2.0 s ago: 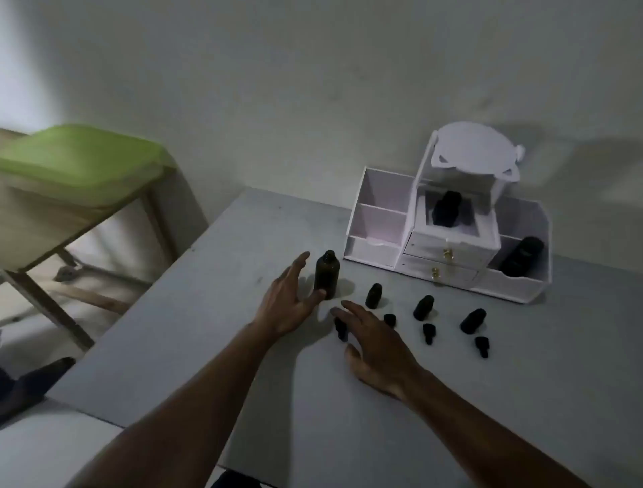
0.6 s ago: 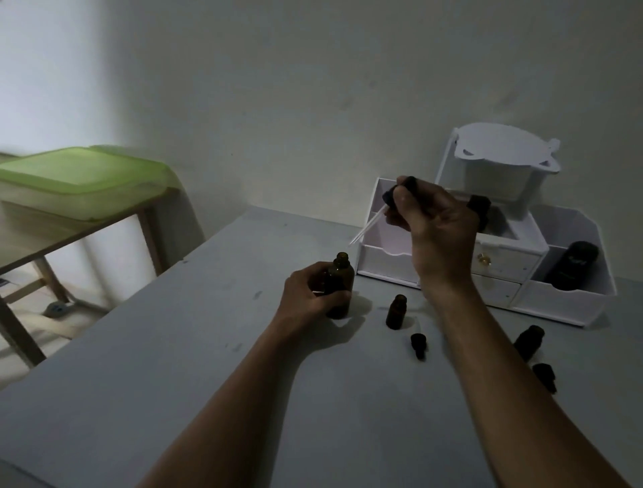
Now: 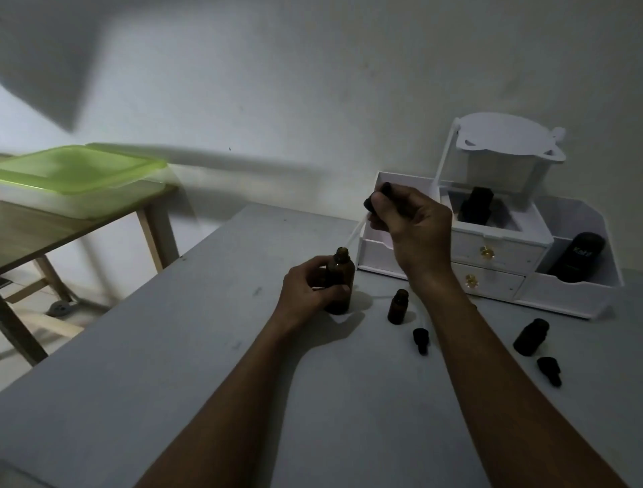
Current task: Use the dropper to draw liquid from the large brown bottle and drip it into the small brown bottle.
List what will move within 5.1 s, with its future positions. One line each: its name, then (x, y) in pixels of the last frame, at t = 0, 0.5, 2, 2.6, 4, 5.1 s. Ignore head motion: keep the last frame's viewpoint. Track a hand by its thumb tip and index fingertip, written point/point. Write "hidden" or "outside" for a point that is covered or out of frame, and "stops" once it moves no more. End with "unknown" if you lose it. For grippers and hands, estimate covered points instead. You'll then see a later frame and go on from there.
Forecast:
long glass dropper with black cap: (372, 205) (342, 255) (404, 174) (449, 231) (420, 260) (387, 193)
left hand: (347, 286)/(345, 261) (344, 285)/(342, 263) (345, 285)/(335, 249) (407, 313)/(389, 278) (395, 316)/(392, 292) (336, 286)/(323, 248)
right hand: (378, 197)/(378, 187) (338, 238)/(340, 233) (411, 156)/(412, 151) (452, 215)/(455, 211) (422, 244)/(423, 242) (392, 178)/(394, 177)

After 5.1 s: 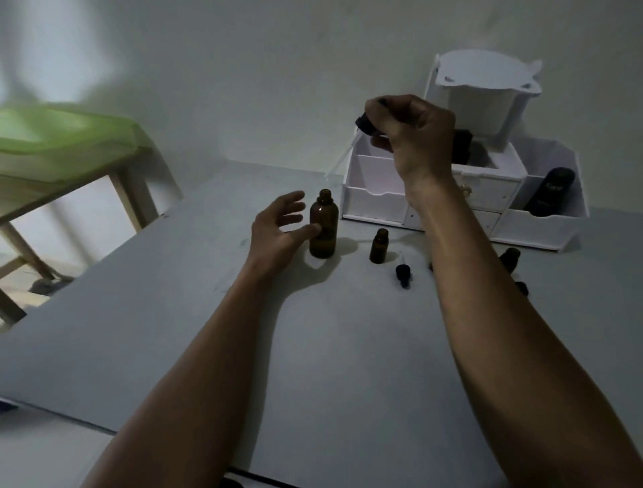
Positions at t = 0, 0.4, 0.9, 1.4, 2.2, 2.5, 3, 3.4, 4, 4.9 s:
long glass dropper with black cap: (365, 126) (353, 142) (327, 186) (324, 196) (379, 110) (425, 137) (413, 174) (407, 182) (405, 180) (359, 142)
left hand: (320, 228)/(305, 194) (316, 236)/(315, 210) (316, 235)/(315, 211) (317, 235)/(315, 211) (315, 209)/(302, 187) (361, 214)/(358, 200) (384, 251)/(373, 227) (383, 251)/(379, 231) (384, 252)/(379, 230) (316, 237)/(318, 210)
right hand: (369, 109)/(371, 107) (357, 124)/(357, 123) (326, 172)/(327, 169) (321, 178)/(322, 176) (382, 86)/(386, 90) (431, 115)/(427, 116) (415, 157)/(413, 156) (408, 162)/(407, 165) (404, 161)/(405, 161) (362, 125)/(363, 122)

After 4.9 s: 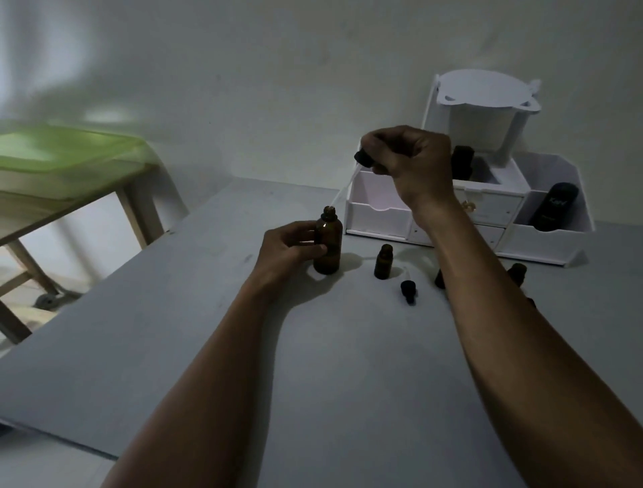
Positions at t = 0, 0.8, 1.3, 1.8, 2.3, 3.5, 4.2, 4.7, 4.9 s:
long glass dropper with black cap: (363, 159) (329, 211) (329, 203) (393, 124) (420, 181) (408, 199) (379, 144) (353, 158) (355, 154)
left hand: (320, 252)/(322, 225) (321, 247)/(321, 223) (322, 248)/(320, 225) (323, 208)/(304, 191) (387, 263)/(373, 236) (384, 263)/(379, 245) (319, 222)/(302, 201) (324, 248)/(324, 225) (325, 247)/(323, 225)
right hand: (365, 143)/(366, 140) (326, 193)/(327, 193) (326, 188)/(327, 185) (399, 102)/(399, 102) (422, 162)/(421, 163) (407, 180)/(408, 182) (385, 123)/(389, 121) (354, 139)/(355, 138) (357, 134)/(357, 131)

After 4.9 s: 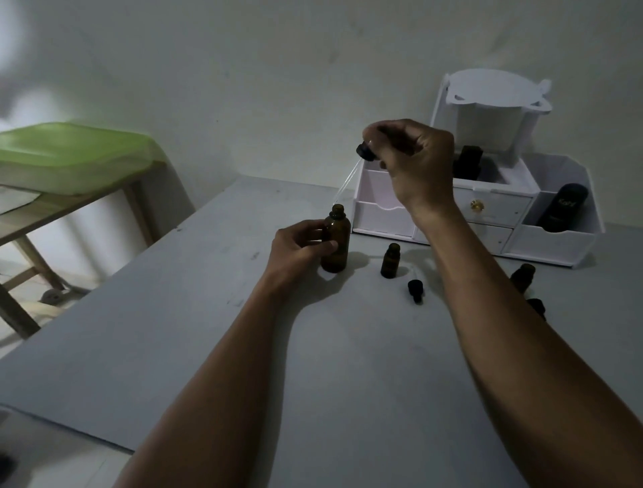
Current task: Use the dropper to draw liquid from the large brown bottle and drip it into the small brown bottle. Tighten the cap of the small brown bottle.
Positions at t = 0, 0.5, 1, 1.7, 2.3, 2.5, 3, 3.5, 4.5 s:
long glass dropper with black cap: (366, 152) (351, 170) (337, 210) stops
small black dropper cap: (416, 289) (416, 289) (416, 289) (421, 258) (407, 222) (409, 221) (394, 241) stops
left hand: (333, 246)/(331, 223) (333, 245)/(331, 221) (326, 215)/(313, 199) (394, 265)/(379, 237) (390, 266)/(384, 247) (389, 266)/(384, 247) (392, 266)/(391, 250) stops
right hand: (369, 132)/(368, 129) (352, 152)/(352, 148) (364, 200)/(365, 185) (419, 266)/(410, 247) (405, 222)/(403, 212) (407, 218)/(406, 208) (393, 248)/(391, 223) (389, 243)/(396, 229) (386, 243)/(391, 224)

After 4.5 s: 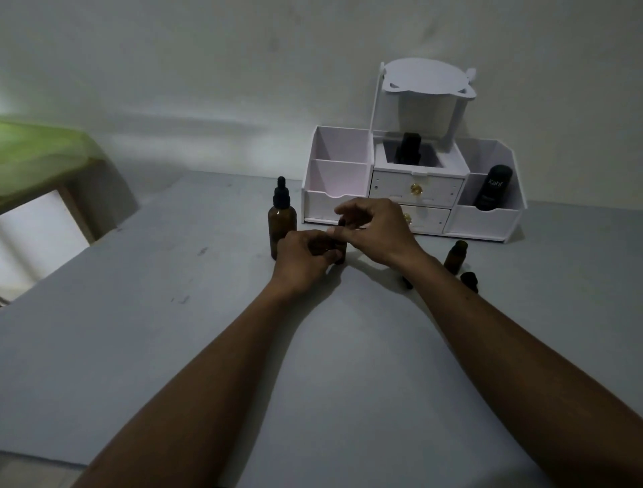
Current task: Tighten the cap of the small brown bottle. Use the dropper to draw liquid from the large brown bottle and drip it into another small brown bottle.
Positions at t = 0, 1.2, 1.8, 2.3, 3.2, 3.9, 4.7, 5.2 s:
long glass dropper with black cap: (281, 199) (281, 199) (282, 200) (281, 160) (436, 170) (425, 186) (439, 161) (351, 132)
left hand: (338, 250)/(338, 236) (277, 203)/(262, 190) (290, 236)/(280, 213) (287, 240)/(273, 212) (402, 254)/(382, 227) (403, 255)/(398, 238) (407, 253)/(392, 225) (277, 211)/(259, 186)
right hand: (332, 229)/(337, 212) (316, 166)/(319, 155) (275, 180)/(279, 179) (275, 140)/(277, 140) (429, 150)/(434, 147) (421, 166)/(423, 166) (436, 139)/(438, 134) (350, 111)/(353, 108)

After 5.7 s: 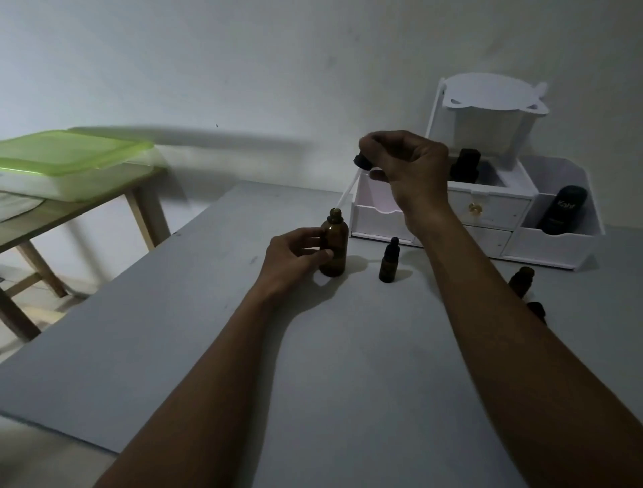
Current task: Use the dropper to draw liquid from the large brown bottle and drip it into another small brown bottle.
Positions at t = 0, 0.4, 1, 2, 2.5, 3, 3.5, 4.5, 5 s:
long glass dropper with black cap: (363, 162) (339, 194) (335, 215) (452, 137) (502, 192) (494, 200) (487, 211) (495, 149) (388, 152)
left hand: (329, 253)/(324, 228) (329, 252)/(325, 229) (329, 250)/(324, 228) (330, 216)/(320, 202) (468, 280)/(448, 253) (455, 280)/(455, 262) (453, 278)/(457, 262) (428, 244)/(420, 217) (330, 254)/(322, 223)
right hand: (363, 145)/(367, 142) (335, 181)/(338, 177) (330, 195)/(332, 194) (456, 115)/(455, 113) (500, 173)/(501, 169) (494, 182)/(494, 177) (485, 191)/(487, 190) (505, 126)/(509, 117) (394, 136)/(395, 132)

